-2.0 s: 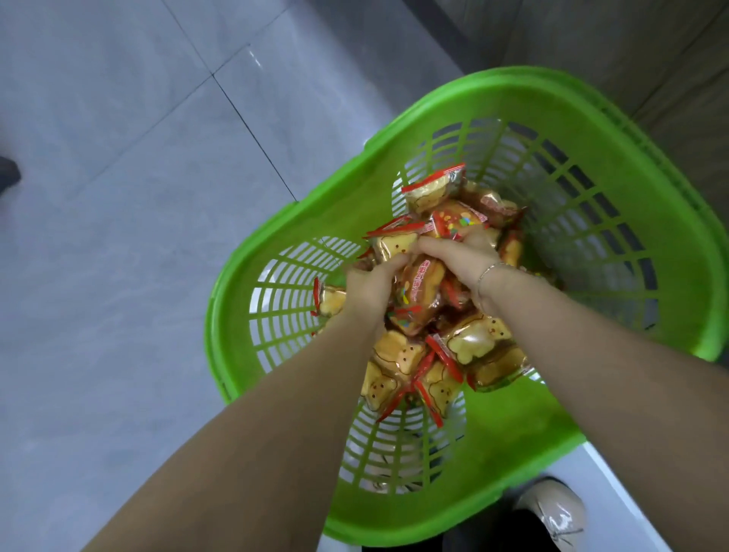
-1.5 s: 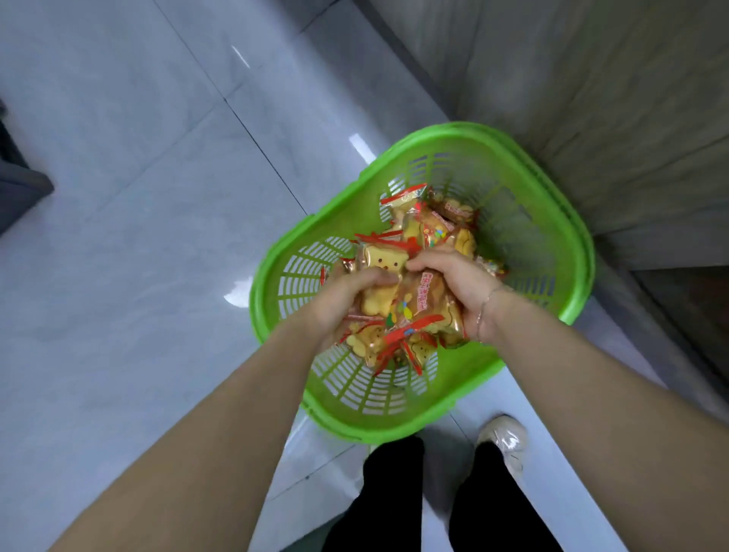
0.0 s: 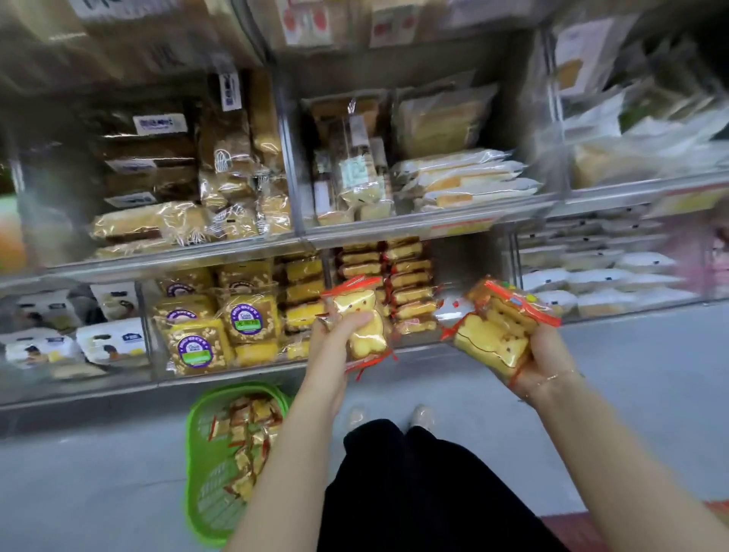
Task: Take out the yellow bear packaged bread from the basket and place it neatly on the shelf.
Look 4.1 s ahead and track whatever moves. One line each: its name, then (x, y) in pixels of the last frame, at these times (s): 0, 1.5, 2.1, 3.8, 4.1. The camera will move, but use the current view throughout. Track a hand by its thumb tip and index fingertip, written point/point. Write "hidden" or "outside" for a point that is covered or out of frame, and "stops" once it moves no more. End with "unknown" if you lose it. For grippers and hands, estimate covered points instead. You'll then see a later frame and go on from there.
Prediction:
yellow bear bread packet: (360, 321) (409, 296) (411, 285) hidden hidden
yellow bear bread packet: (513, 307) (488, 269) (433, 309) (454, 240) (456, 243)
yellow bear bread packet: (490, 344) hidden (509, 338) (458, 295) (465, 283)
left hand: (375, 316)/(335, 307) (392, 260)/(417, 275) (445, 306)/(438, 285) (450, 246)/(446, 208) (449, 251)/(460, 218)
right hand: (503, 297)/(482, 297) (485, 279)/(498, 258) (471, 295)/(478, 273) (455, 291)/(452, 285) (471, 273)/(471, 268)

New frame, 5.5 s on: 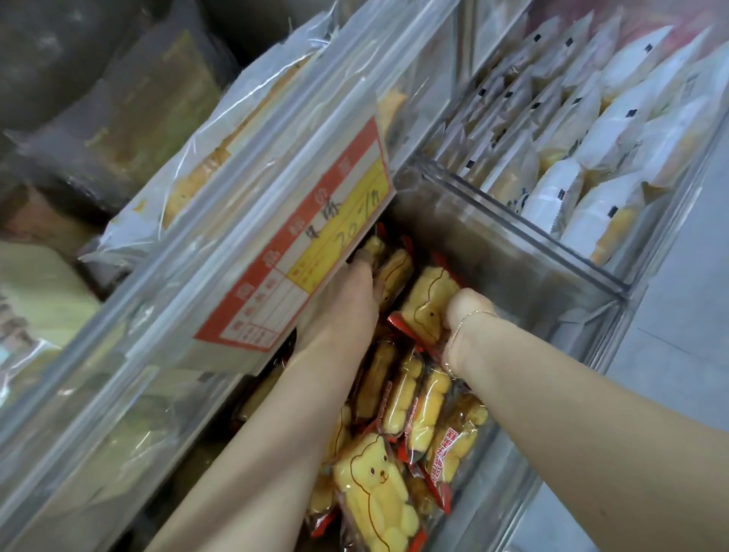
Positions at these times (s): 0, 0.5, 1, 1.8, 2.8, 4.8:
yellow bear bread packet: (378, 495) (378, 495) (378, 495) (386, 539) (368, 395) (423, 299)

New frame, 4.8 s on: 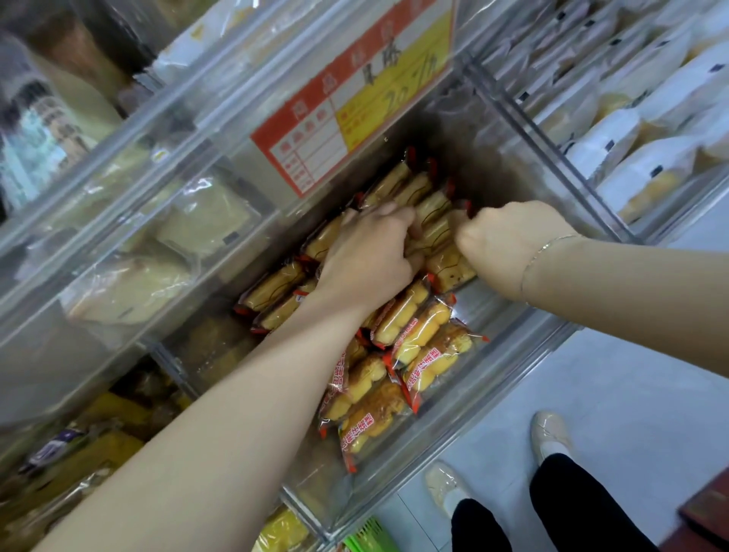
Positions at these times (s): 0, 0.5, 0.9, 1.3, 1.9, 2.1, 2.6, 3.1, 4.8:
yellow bear bread packet: (342, 366) (342, 366) (339, 354) (407, 288) (456, 283) (491, 269) (466, 279) (467, 277) hidden
left hand: (423, 244)/(420, 224) (378, 255)/(366, 238) (366, 328)/(335, 270) (381, 275)/(400, 244) (451, 268)/(438, 239) (505, 262)/(474, 233) (445, 288)/(443, 269) (459, 290)/(444, 272) outside

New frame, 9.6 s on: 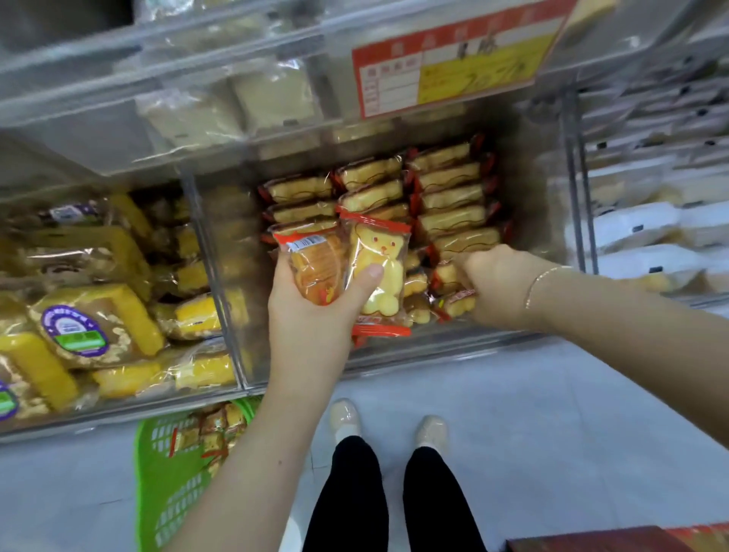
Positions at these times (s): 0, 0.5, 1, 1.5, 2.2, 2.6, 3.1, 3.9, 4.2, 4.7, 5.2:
yellow bear bread packet: (377, 270) (385, 270) (322, 209) (290, 178) (299, 168) (299, 168) (299, 168) (299, 168) (299, 168) (299, 168) hidden
yellow bear bread packet: (316, 263) (322, 264) (248, 287) (254, 288) (338, 273) (356, 250) (308, 182) (312, 183) (312, 179) (289, 206) (289, 206)
left hand: (381, 268)/(335, 238) (386, 259)/(352, 246) (274, 304)/(252, 273) (285, 310)/(252, 272) (324, 297)/(335, 256) (345, 286)/(328, 237) (313, 222)/(246, 147) (285, 181)/(274, 133) (288, 186)/(271, 133) (40, 490)/(64, 480) (192, 516)/(192, 507)
right hand: (459, 304)/(462, 283) (380, 266)/(381, 265) (332, 226)/(328, 183) (303, 172)/(327, 147) (344, 261)/(329, 258) (383, 264)/(374, 209) (315, 192)/(332, 160) (316, 191)/(323, 149) (314, 189)/(326, 163) (100, 438)/(64, 460) (213, 466)/(208, 453)

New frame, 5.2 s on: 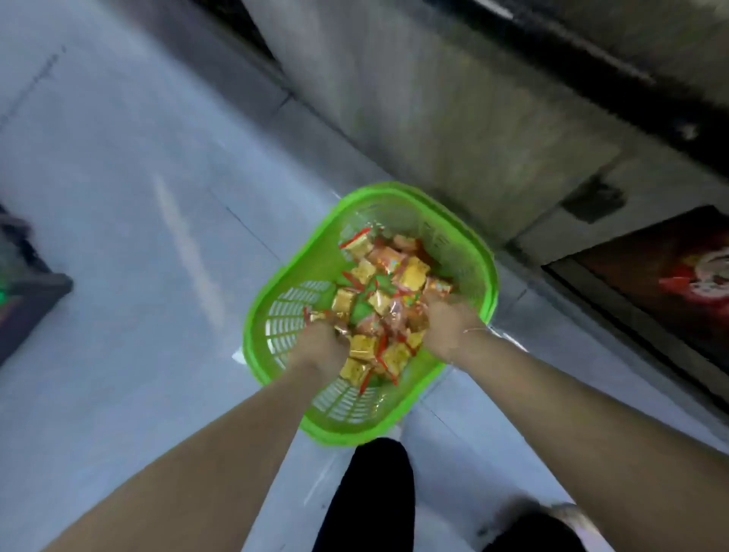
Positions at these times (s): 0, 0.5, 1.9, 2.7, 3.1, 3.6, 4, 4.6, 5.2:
left hand: (341, 338)/(341, 326) (399, 311)/(370, 279) unknown
right hand: (426, 327)/(421, 301) (399, 316)/(430, 274) unknown

